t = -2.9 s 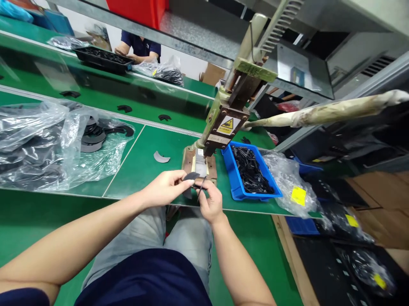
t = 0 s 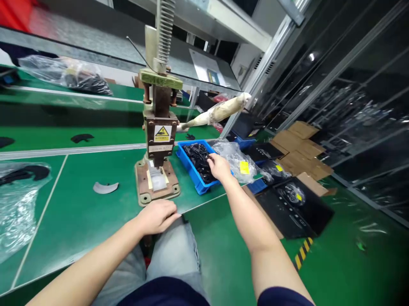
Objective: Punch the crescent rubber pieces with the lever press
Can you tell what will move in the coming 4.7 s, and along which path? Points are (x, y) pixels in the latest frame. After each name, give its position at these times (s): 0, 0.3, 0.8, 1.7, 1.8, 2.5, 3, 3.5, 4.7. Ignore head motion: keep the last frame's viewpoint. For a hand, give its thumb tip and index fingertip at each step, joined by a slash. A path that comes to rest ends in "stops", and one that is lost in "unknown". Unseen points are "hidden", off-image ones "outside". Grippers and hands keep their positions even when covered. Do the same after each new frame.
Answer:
tape-wrapped press lever: (216, 113) (216, 113) (216, 113) (216, 113) (216, 113) (218, 115) (198, 159) stops
grey-backed crescent rubber piece: (105, 189) (105, 189) (105, 189) (105, 189) (105, 189) (105, 189) (105, 189) (105, 183) (150, 166)
small black plastic strip: hidden (173, 187) (146, 209) (165, 213) (161, 205) (153, 171) (147, 168) (151, 168) hidden
left hand: (178, 215)/(173, 217) (166, 199)/(165, 189) (150, 215)/(153, 208) (154, 218)/(154, 216) (151, 211)/(150, 204) (154, 172)/(156, 173) (138, 169)/(141, 164) (105, 189)/(103, 182) (158, 168)/(152, 168)
right hand: (208, 160)/(206, 158) (179, 188)/(179, 186) (161, 209)/(158, 204) (157, 216)/(146, 208) (162, 208)/(153, 197) (224, 101)/(206, 120) (197, 174)/(198, 178) stops

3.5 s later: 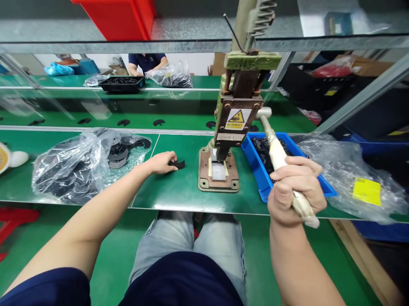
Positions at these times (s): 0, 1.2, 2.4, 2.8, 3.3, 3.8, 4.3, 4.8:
tape-wrapped press lever: (281, 163) (284, 163) (279, 160) (277, 160) (278, 162) (279, 160) (279, 161) (376, 70)
grey-backed crescent rubber piece: (178, 164) (214, 158) (217, 162) (217, 162) (217, 162) (217, 162) (217, 162) (212, 162)
grey-backed crescent rubber piece: hidden hidden (149, 139) (172, 151) (193, 165) (209, 163) (209, 162) (204, 163)
left hand: (177, 169)/(176, 163) (220, 161)/(214, 161) (154, 144)/(145, 140) (167, 155)/(169, 153) (198, 163)/(191, 166) (216, 159)/(206, 161) (216, 161)/(207, 160) (210, 157)/(202, 163)
right hand: (282, 183)/(279, 189) (286, 186)/(280, 191) (281, 188)/(283, 190) (280, 183)/(282, 189) (279, 182)/(281, 187) (282, 183)/(281, 188) (285, 183)/(281, 188) (311, 123)/(358, 90)

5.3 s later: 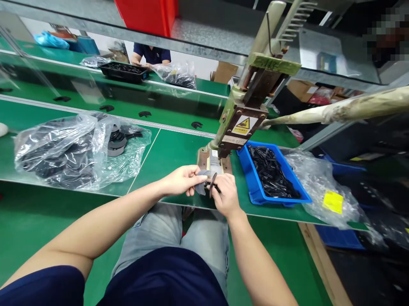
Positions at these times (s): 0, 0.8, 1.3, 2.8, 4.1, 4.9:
small black plastic strip: hidden hidden hidden hidden (274, 168) (210, 191)
left hand: (210, 177)/(199, 180) (209, 182)/(198, 188) (215, 190)/(211, 189) (245, 225)/(239, 221) (243, 219)/(236, 216) (205, 197)/(208, 192)
right hand: (211, 186)/(208, 185) (209, 189)/(208, 189) (219, 193)/(216, 191) (284, 153)/(289, 153) (276, 173)/(273, 168) (216, 192)/(210, 192)

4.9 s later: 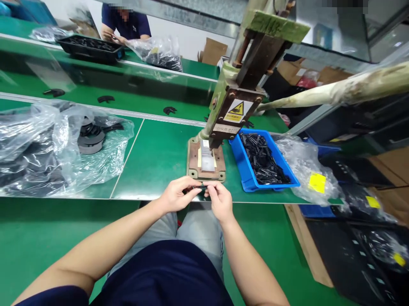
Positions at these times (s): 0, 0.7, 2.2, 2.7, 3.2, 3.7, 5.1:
tape-wrapped press lever: (336, 92) (336, 92) hidden (272, 152) stops
small black plastic strip: (203, 186) (204, 153) (209, 151) (209, 151) (209, 151) (209, 151) hidden
grey-backed crescent rubber piece: hidden hidden (113, 124) (117, 124) (122, 128) (128, 130) (209, 148)
left hand: (198, 191)/(201, 186) (198, 153)/(200, 152) (104, 134)/(103, 129) (117, 129)/(114, 123) (121, 135)/(121, 126) (128, 132)/(125, 132) (210, 153)/(209, 153)
right hand: (209, 185)/(203, 184) (298, 142)/(334, 110) unknown

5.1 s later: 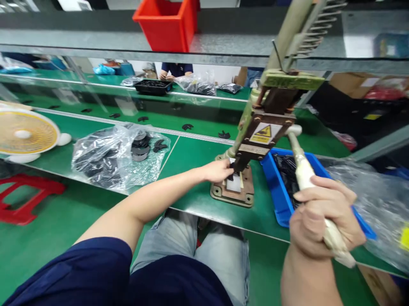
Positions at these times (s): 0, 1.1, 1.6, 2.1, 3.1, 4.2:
tape-wrapped press lever: (308, 181) (306, 182) (306, 183) (306, 182) outside outside
grey-backed crescent rubber piece: (233, 167) (231, 173) (231, 173) (231, 173) (229, 193) (221, 197)
grey-backed crescent rubber piece: hidden (190, 148) (224, 169) (223, 169) (210, 190) (209, 204)
left hand: (234, 173)/(234, 173) (191, 144)/(188, 150) (231, 168)/(221, 169) (231, 170)/(220, 168) (218, 189)/(206, 189) (217, 195)/(202, 198)
right hand: (306, 204)/(301, 213) (310, 204)/(302, 216) (310, 205)/(303, 216) (309, 203)/(301, 214) (214, 198)/(218, 191) (214, 209)/(215, 208)

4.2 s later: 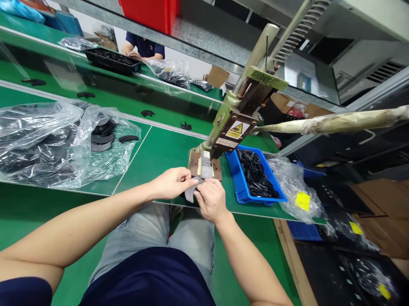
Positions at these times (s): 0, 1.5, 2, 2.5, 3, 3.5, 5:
tape-wrapped press lever: (336, 123) (336, 123) (336, 123) (336, 123) (336, 123) (336, 123) (327, 145)
grey-backed crescent rubber piece: (199, 184) (258, 167) hidden hidden hidden hidden hidden
grey-backed crescent rubber piece: (191, 190) (259, 167) hidden hidden hidden hidden hidden
small black plastic strip: hidden hidden hidden hidden (255, 176) (229, 189) (208, 163)
left hand: (199, 181)/(185, 185) (227, 217)/(227, 214) (226, 223)/(225, 218) (226, 220)/(225, 218) (227, 217)/(224, 215) (215, 200)/(217, 189) (202, 163)/(206, 164)
right hand: (196, 193)/(196, 192) (269, 164)/(270, 166) unknown

